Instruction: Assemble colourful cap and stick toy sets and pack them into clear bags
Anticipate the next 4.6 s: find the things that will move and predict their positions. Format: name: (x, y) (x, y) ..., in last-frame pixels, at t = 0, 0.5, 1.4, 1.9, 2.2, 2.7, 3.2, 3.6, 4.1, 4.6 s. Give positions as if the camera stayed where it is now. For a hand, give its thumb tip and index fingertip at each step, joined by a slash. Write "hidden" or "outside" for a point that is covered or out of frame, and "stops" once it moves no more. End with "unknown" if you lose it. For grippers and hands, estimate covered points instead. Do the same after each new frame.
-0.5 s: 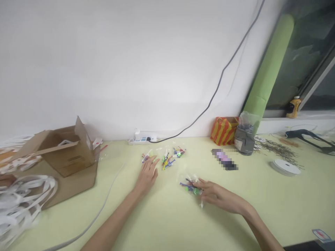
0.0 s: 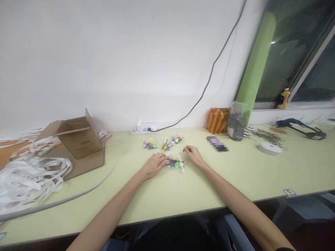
clear plastic bag: (176, 162) (172, 163) (180, 159) (179, 159) (188, 150) (197, 143) (196, 150) (188, 142) (168, 153) (167, 150)
bunch of colourful caps and sticks: (175, 164) (172, 165) (170, 167) (168, 169) (171, 164) stops
left hand: (167, 161)/(171, 160) (160, 158)/(162, 159) (158, 158)/(162, 158) (165, 162)/(164, 164) (165, 162)/(165, 165) (164, 162)/(166, 162) (164, 160)/(166, 161) (175, 173)/(177, 161) (171, 160)/(171, 153) (164, 154)/(167, 156)
right hand: (184, 148)/(183, 153) (180, 158)/(178, 153) (192, 140)/(192, 136) (187, 147)/(187, 143) (196, 140)/(198, 134) (212, 136)/(215, 133) (207, 137)/(208, 132) (202, 138)/(204, 133) (176, 153)/(174, 149) (174, 152)/(172, 152)

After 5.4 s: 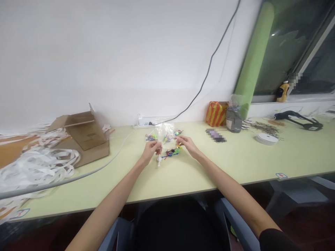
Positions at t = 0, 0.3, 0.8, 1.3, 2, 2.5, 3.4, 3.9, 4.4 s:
clear plastic bag: (166, 135) (168, 139) (169, 138) (171, 140) (171, 146) (169, 152) (170, 153) (170, 150) (191, 132)
left hand: (162, 143)/(161, 149) (164, 143)/(163, 148) (163, 142)/(164, 146) (164, 145)/(164, 151) (163, 144)/(163, 149) (165, 144)/(163, 151) (165, 144)/(164, 151) (163, 142)/(164, 147) (157, 138)/(160, 141)
right hand: (177, 139)/(175, 142) (175, 142)/(176, 144) (178, 142)/(179, 144) (180, 137)/(179, 141) (180, 138)/(181, 142) (175, 142)/(177, 147) (175, 142)/(178, 147) (176, 142)/(177, 146) (199, 134)/(199, 133)

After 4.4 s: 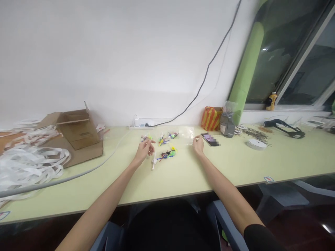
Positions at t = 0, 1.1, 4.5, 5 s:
left hand: (153, 140)/(155, 143) (158, 150)/(159, 150) unknown
right hand: (194, 137)/(194, 137) (176, 147)/(175, 147) unknown

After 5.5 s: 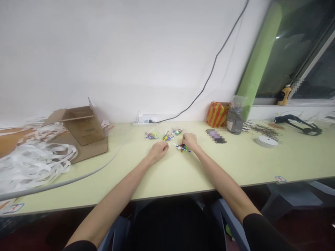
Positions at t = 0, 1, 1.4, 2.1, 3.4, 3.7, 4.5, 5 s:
yellow cap: (179, 142) (166, 139) (167, 141) (163, 147) (164, 152) stops
yellow stick: hidden (166, 145) (170, 148) (171, 151) (168, 155) stops
white cap: (179, 148) hidden hidden hidden hidden hidden (179, 147) (173, 143)
white stick: hidden hidden hidden hidden hidden hidden (176, 146) (171, 142)
left hand: (166, 147)/(169, 150) (169, 146)/(166, 147) (171, 143)/(169, 149) (166, 149)/(164, 148) (165, 155)/(166, 154) (166, 156)/(166, 154) (166, 146)/(167, 148) (168, 146)/(167, 147)
right hand: (185, 140)/(184, 140) (166, 142)/(168, 144) (167, 142)/(169, 144) (168, 148)/(171, 150) (169, 153)/(167, 154) (168, 153)/(167, 154) (180, 146)/(181, 147) (173, 145)/(175, 146)

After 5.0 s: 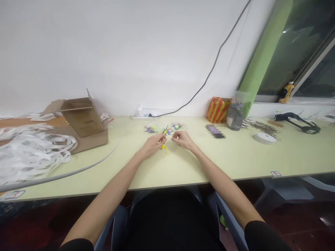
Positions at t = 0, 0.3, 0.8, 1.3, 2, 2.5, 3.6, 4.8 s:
white cap: (172, 137) (168, 138) (169, 139) (156, 137) (158, 141) stops
white stick: (169, 136) (169, 139) (173, 144) (170, 146) (171, 147) (171, 147) (171, 147) (173, 149)
left hand: (166, 140)/(166, 141) (169, 142)/(168, 142) (172, 140)/(169, 143) (159, 138)/(157, 137) (160, 143)/(161, 143) (159, 142)/(160, 141) stops
right hand: (172, 139)/(173, 140) (167, 140)/(169, 139) (170, 140)/(171, 139) (172, 145)/(173, 145) stops

